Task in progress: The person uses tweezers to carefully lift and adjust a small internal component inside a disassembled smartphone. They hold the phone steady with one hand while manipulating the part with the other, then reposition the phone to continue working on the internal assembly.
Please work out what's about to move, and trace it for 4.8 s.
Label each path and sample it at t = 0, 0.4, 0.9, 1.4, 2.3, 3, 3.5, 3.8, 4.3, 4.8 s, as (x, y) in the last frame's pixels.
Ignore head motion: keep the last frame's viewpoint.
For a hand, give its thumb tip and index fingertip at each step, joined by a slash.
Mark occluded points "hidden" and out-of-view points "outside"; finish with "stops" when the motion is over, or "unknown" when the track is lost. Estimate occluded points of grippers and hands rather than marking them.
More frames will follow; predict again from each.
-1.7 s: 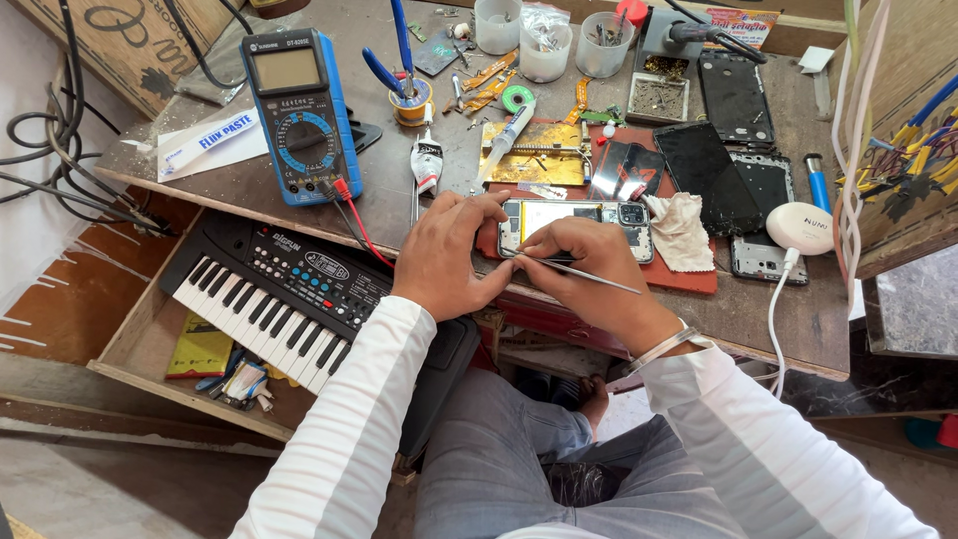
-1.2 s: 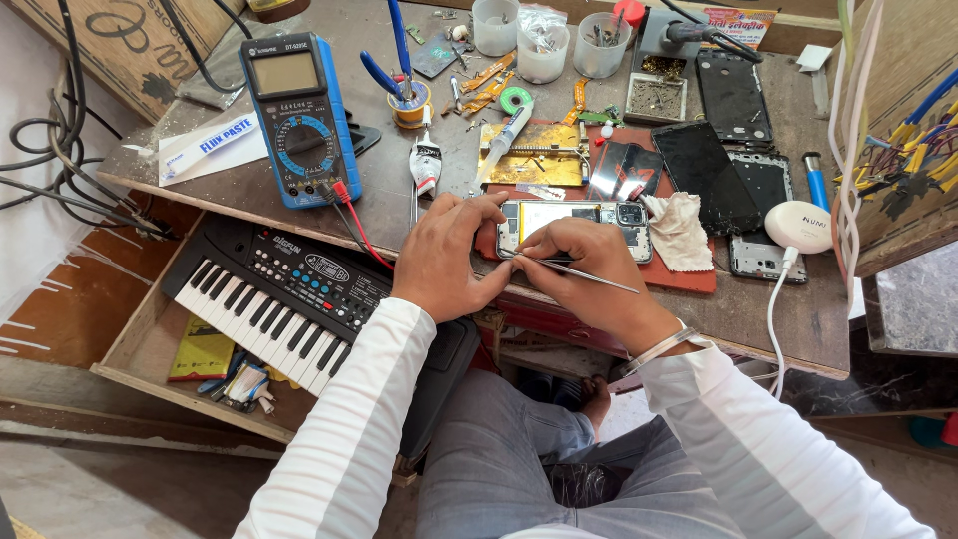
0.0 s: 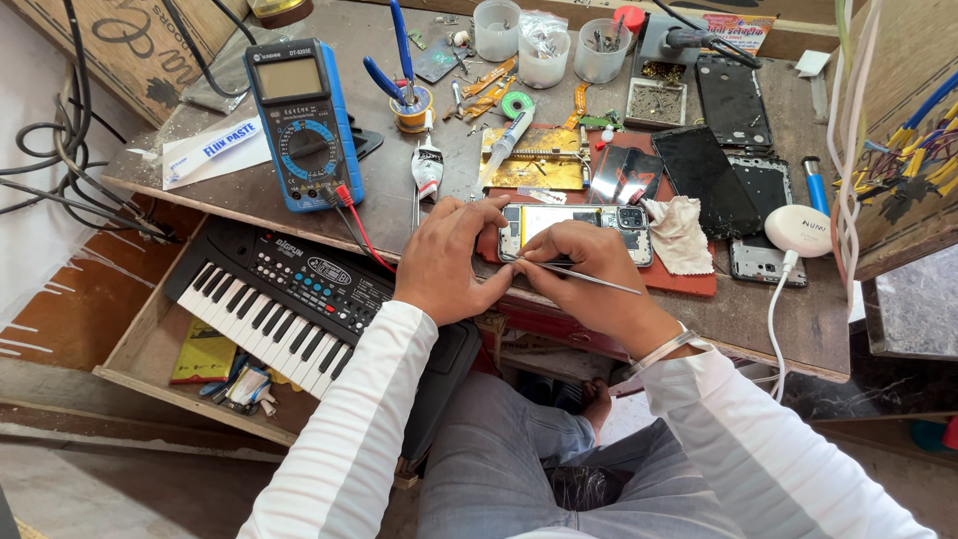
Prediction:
metal tweezers: (578, 275) (579, 274) (576, 272) (573, 269) (570, 268) (573, 266) (571, 264) (573, 265) (574, 261) (579, 256)
right hand: (520, 270)/(537, 260) (522, 268)/(541, 260) (523, 267)/(539, 259) (523, 264)/(538, 256) (522, 261)/(537, 251) (522, 261)/(538, 249) (522, 259)/(535, 249) (526, 261)/(539, 248) (527, 258)/(540, 248) (532, 245)/(543, 236)

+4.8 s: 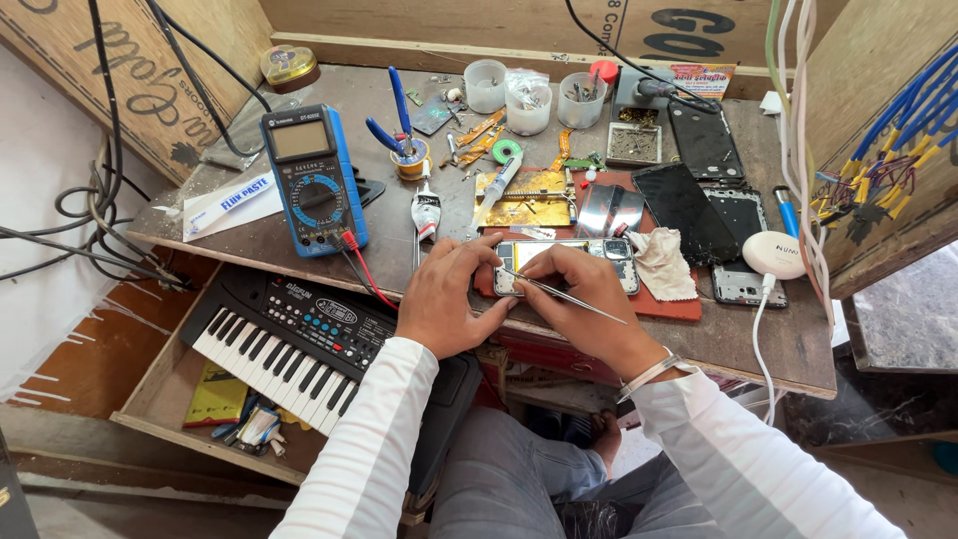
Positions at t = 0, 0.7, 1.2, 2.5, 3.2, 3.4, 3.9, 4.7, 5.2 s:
metal tweezers: (563, 295) (588, 300) (590, 307) (571, 306) (566, 305) stops
left hand: (510, 302)/(497, 254) (507, 293)/(491, 289) (506, 283)/(498, 272) (513, 319)/(496, 239) (514, 310)/(494, 232) (514, 310)/(495, 235) stops
right hand: (520, 286)/(529, 278) (535, 287)/(544, 277) (538, 291)/(549, 281) (518, 304)/(530, 296) stops

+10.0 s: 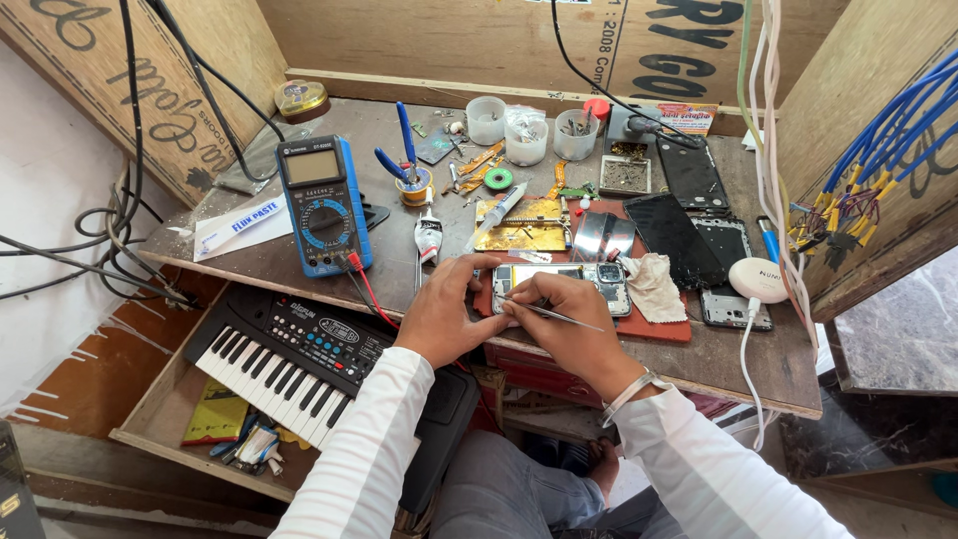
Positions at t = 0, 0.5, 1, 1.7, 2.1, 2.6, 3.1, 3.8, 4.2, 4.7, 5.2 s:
metal tweezers: (551, 313) (552, 312) (554, 310) (554, 311) (546, 311) (547, 311) (548, 313) (547, 313) (546, 312) (561, 317) (568, 327)
left hand: (508, 321)/(493, 263) (509, 322)/(494, 262) (509, 322)/(494, 262) (508, 321)/(493, 263) (508, 322)/(494, 264) (508, 325)/(497, 263) (509, 324)/(497, 262) (508, 323)/(495, 263) (508, 325)/(494, 265) (511, 307)/(499, 269) (505, 295)/(492, 297)
right hand: (507, 307)/(516, 301) (510, 308)/(518, 300) (509, 306)/(519, 301) (509, 307)/(518, 303) (508, 305)/(519, 298) (509, 305)/(519, 296) (508, 304)/(519, 295) (509, 306)/(519, 298) (508, 306)/(519, 298) (520, 298)/(530, 292) (526, 308)/(541, 300)

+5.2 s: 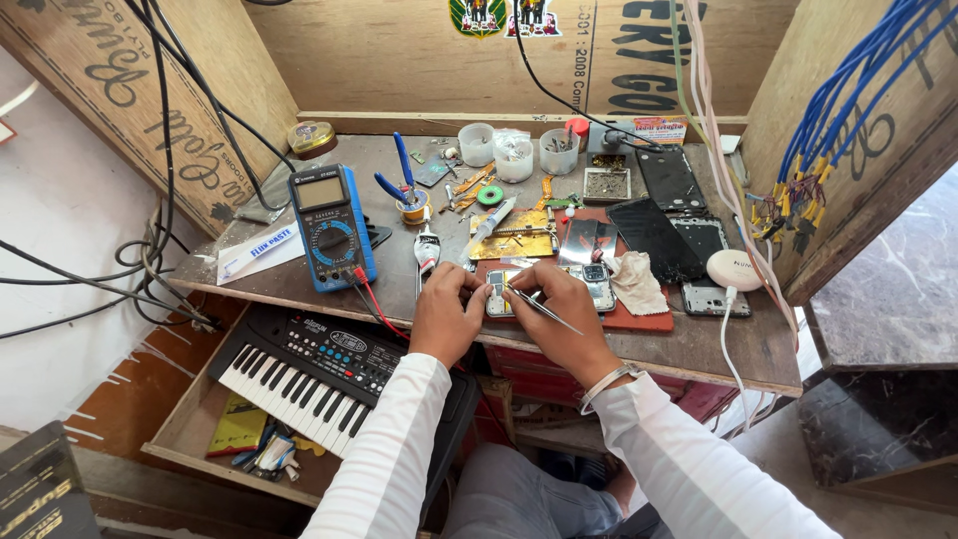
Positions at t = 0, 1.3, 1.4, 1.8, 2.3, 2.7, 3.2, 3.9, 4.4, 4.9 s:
metal tweezers: (545, 311) (540, 302) (542, 300) (541, 290) (532, 294) stops
opened smartphone with exposed battery: (551, 290) (540, 284) stops
left hand: (489, 288)/(478, 291) (499, 327)/(469, 251) (500, 331)/(469, 243) (495, 325)/(466, 241) (497, 319)/(468, 244) (495, 320)/(468, 246) (496, 320)/(470, 245) (497, 319)/(470, 251) (499, 320)/(471, 266) (499, 320)/(469, 263)
right hand: (506, 297)/(519, 289) (497, 290)/(510, 281) (494, 290)/(508, 281) (498, 283)/(504, 274) (491, 284)/(504, 275) (496, 286)/(503, 281) stops

